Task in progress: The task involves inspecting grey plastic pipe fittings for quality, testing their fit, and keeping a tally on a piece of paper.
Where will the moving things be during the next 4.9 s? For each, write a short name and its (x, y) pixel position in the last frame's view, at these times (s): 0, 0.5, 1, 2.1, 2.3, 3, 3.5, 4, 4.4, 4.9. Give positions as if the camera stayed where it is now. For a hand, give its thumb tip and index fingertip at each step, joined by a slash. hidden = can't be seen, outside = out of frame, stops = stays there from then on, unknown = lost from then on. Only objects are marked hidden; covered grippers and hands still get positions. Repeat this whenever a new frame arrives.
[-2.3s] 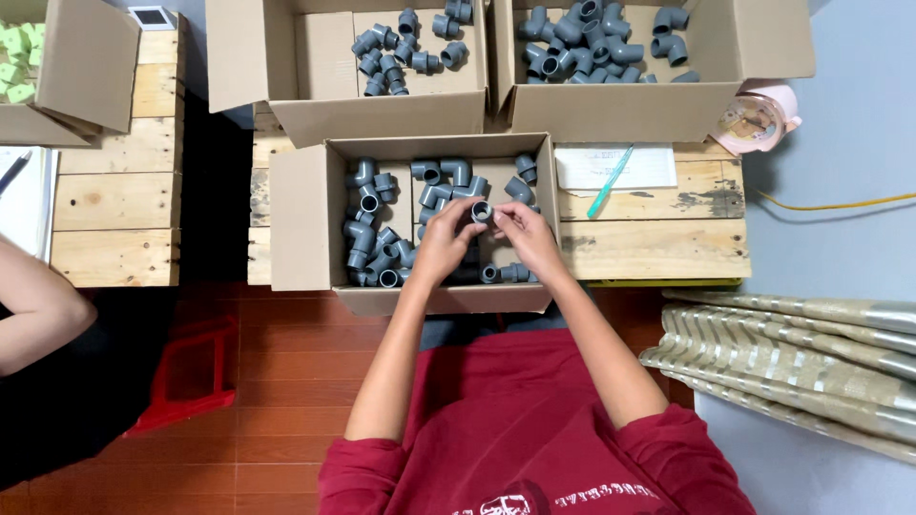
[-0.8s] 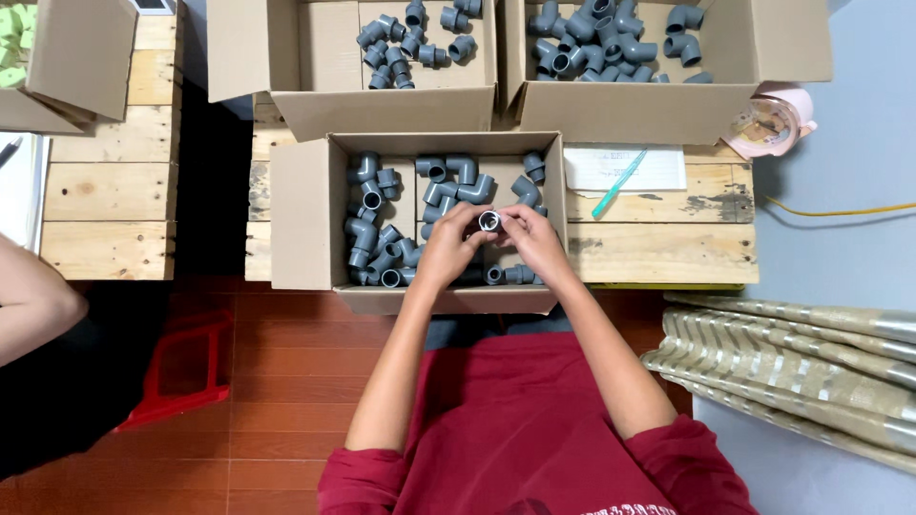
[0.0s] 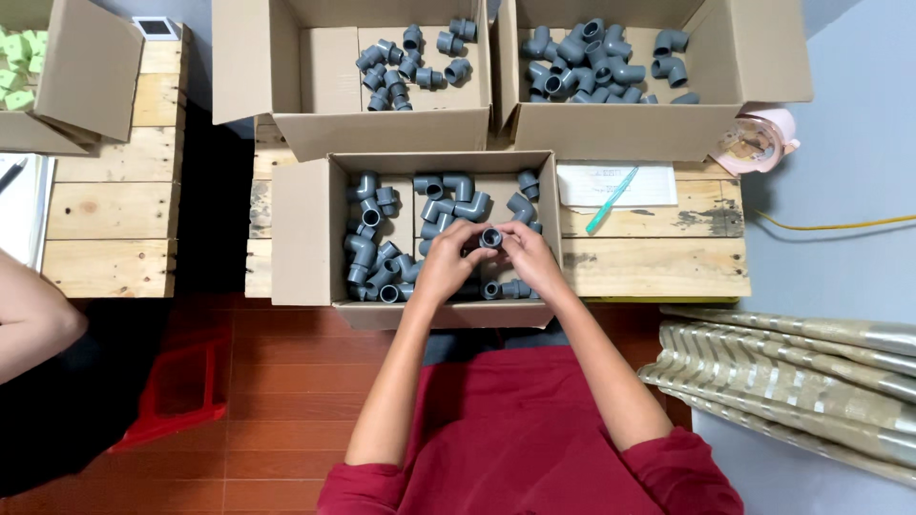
right hand: (504, 235)/(491, 227) (498, 236)/(488, 227) (505, 242)/(489, 226) (502, 234)/(490, 226) (505, 238)/(488, 224) (496, 239)/(492, 227) (500, 230)/(494, 223) (502, 230)/(498, 216) stops

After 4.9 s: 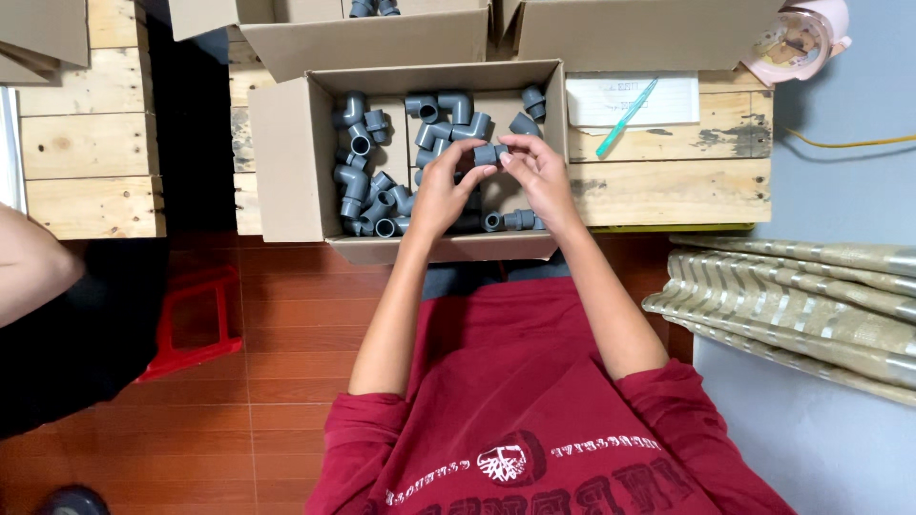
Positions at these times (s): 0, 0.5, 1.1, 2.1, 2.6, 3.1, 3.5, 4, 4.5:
grey straight pipe adapter: (488, 154) (487, 155) (488, 154) (488, 153) (485, 156) (473, 128) outside hidden hidden
green pen: (625, 119) (625, 119) (625, 119) (625, 119) (625, 119) (625, 119) (625, 119) (623, 126) (706, 95)
left hand: (494, 169)/(485, 140) (494, 169)/(485, 141) (491, 167)/(484, 137) (490, 165)/(484, 138) (494, 168)/(486, 139) (473, 129)/(467, 112) (417, 18)/(416, 11) (551, 203)/(555, 182) (626, 230)/(635, 200)
right hand: (502, 154)/(502, 135) (501, 155)/(501, 137) (502, 153)/(502, 136) (502, 154)/(503, 135) (498, 157)/(499, 138) (504, 151)/(498, 139) (505, 155)/(496, 145) (622, 105)/(641, 91) (691, 94)/(689, 83)

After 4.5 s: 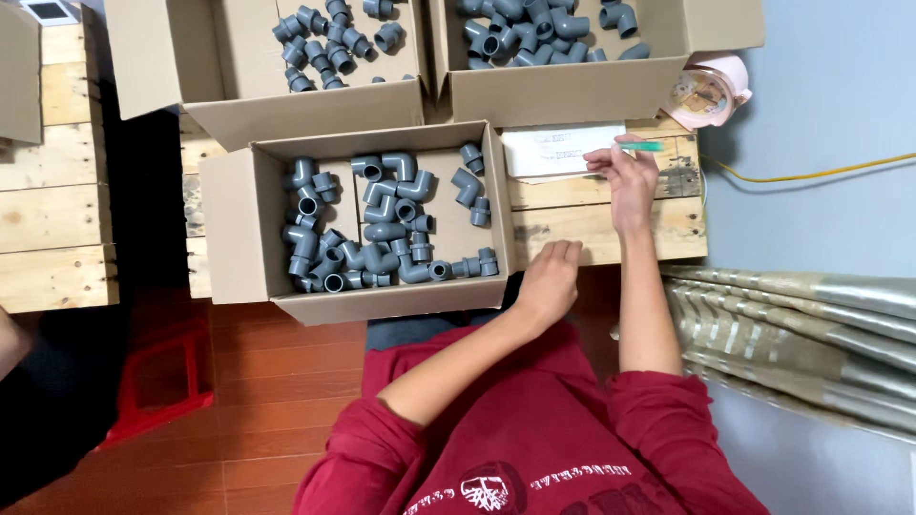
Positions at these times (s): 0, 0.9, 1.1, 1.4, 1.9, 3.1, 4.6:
green pen: (630, 146) (611, 152) (610, 152) (583, 163) (560, 164) (548, 167) (548, 167)
grey pipe elbow: (418, 187) (418, 187) (418, 187) (418, 187) (418, 187) (428, 218) (416, 216)
left hand: (572, 273)/(578, 244) (548, 227)/(554, 184) (549, 227)/(553, 184) (556, 224)/(553, 190) (521, 289)/(520, 271) (436, 242)/(420, 217) (415, 229)/(401, 206)
right hand: (615, 146)/(613, 136) (586, 132)/(587, 142) (587, 134)/(588, 143) (587, 142)/(586, 138) (583, 164)/(577, 142) (422, 214)/(420, 200) (434, 223)/(433, 198)

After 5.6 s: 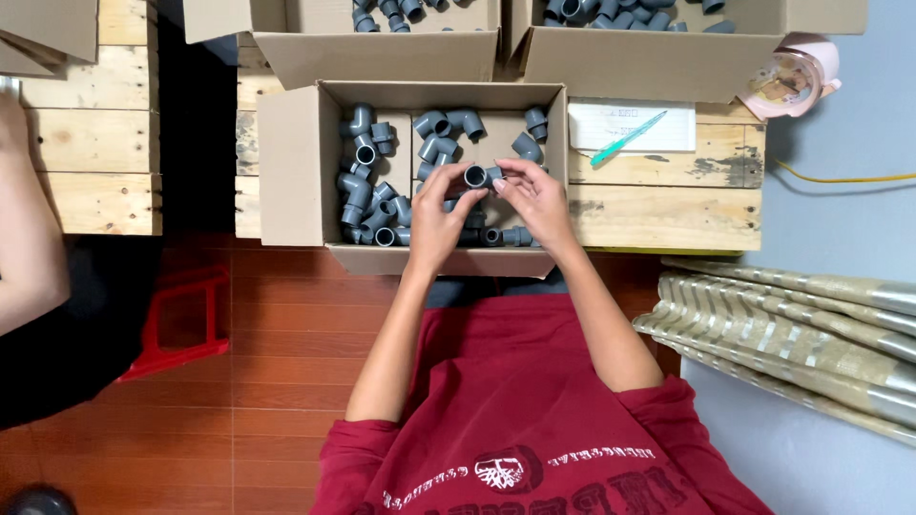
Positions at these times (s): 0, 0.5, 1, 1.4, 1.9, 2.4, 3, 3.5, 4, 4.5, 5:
right hand: (496, 183)/(498, 159) (494, 188)/(500, 159) (490, 195)/(492, 164) (488, 196)/(495, 164) (482, 205)/(489, 176) (484, 204)/(486, 177) (483, 199)/(485, 172) (486, 199)/(486, 172) (489, 191)/(492, 162) stops

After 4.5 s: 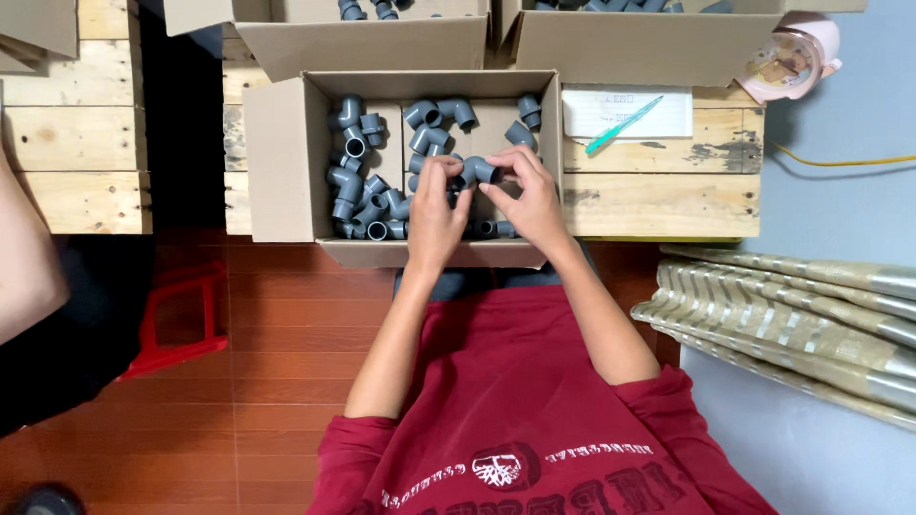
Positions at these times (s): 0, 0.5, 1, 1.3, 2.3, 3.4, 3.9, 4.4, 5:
grey pipe elbow: (479, 170) (480, 171) (474, 168) (472, 168) (478, 172) (487, 176) (491, 187) (488, 184) (478, 174)
left hand: (471, 186)/(459, 168) (470, 188)/(461, 170) (483, 187)/(460, 142) (479, 185)/(456, 139) (489, 193)/(466, 149) (476, 190)/(472, 157) (493, 202)/(488, 172) (494, 199)/(487, 172) (476, 190)/(473, 161)
right hand: (481, 184)/(487, 158) (480, 184)/(487, 160) (494, 168)/(489, 157) (493, 169)/(484, 157) (494, 174)/(494, 165) (512, 152)/(492, 177) (505, 160)/(492, 177) (503, 157)/(492, 168) (499, 167)/(491, 155)

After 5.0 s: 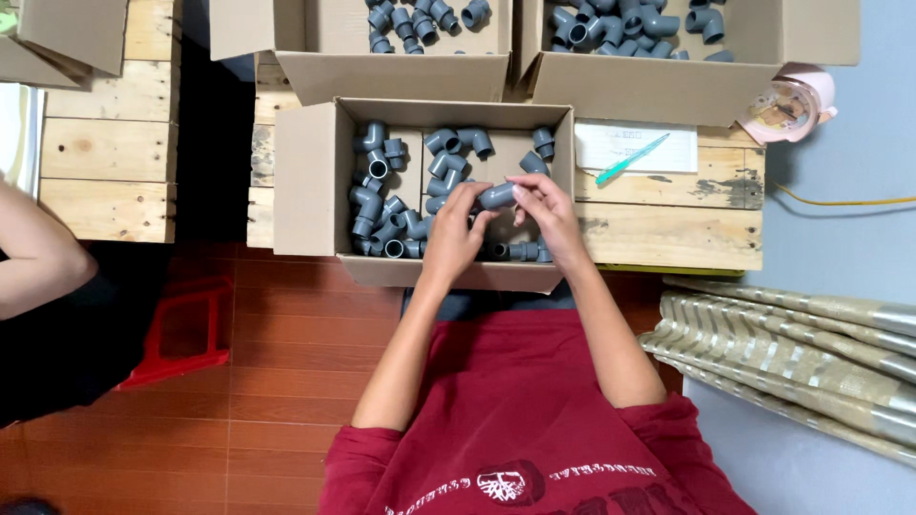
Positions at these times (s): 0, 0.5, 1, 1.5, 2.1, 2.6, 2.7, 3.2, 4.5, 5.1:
left hand: (494, 211)/(492, 183) (492, 215)/(493, 185) (501, 209)/(492, 180) (511, 221)/(498, 174) (510, 222)/(499, 175) (509, 221)/(499, 176) (509, 221)/(499, 175) (494, 199)/(502, 175) (490, 202)/(491, 175) (497, 213)/(489, 191)
right hand: (516, 190)/(509, 178) (511, 197)/(505, 181) (522, 184)/(511, 180) (530, 176)/(518, 190) (527, 178)/(519, 189) (526, 176)/(512, 192) (525, 176)/(509, 192) (520, 180)/(509, 205) (517, 189)/(507, 202) (514, 193)/(509, 188)

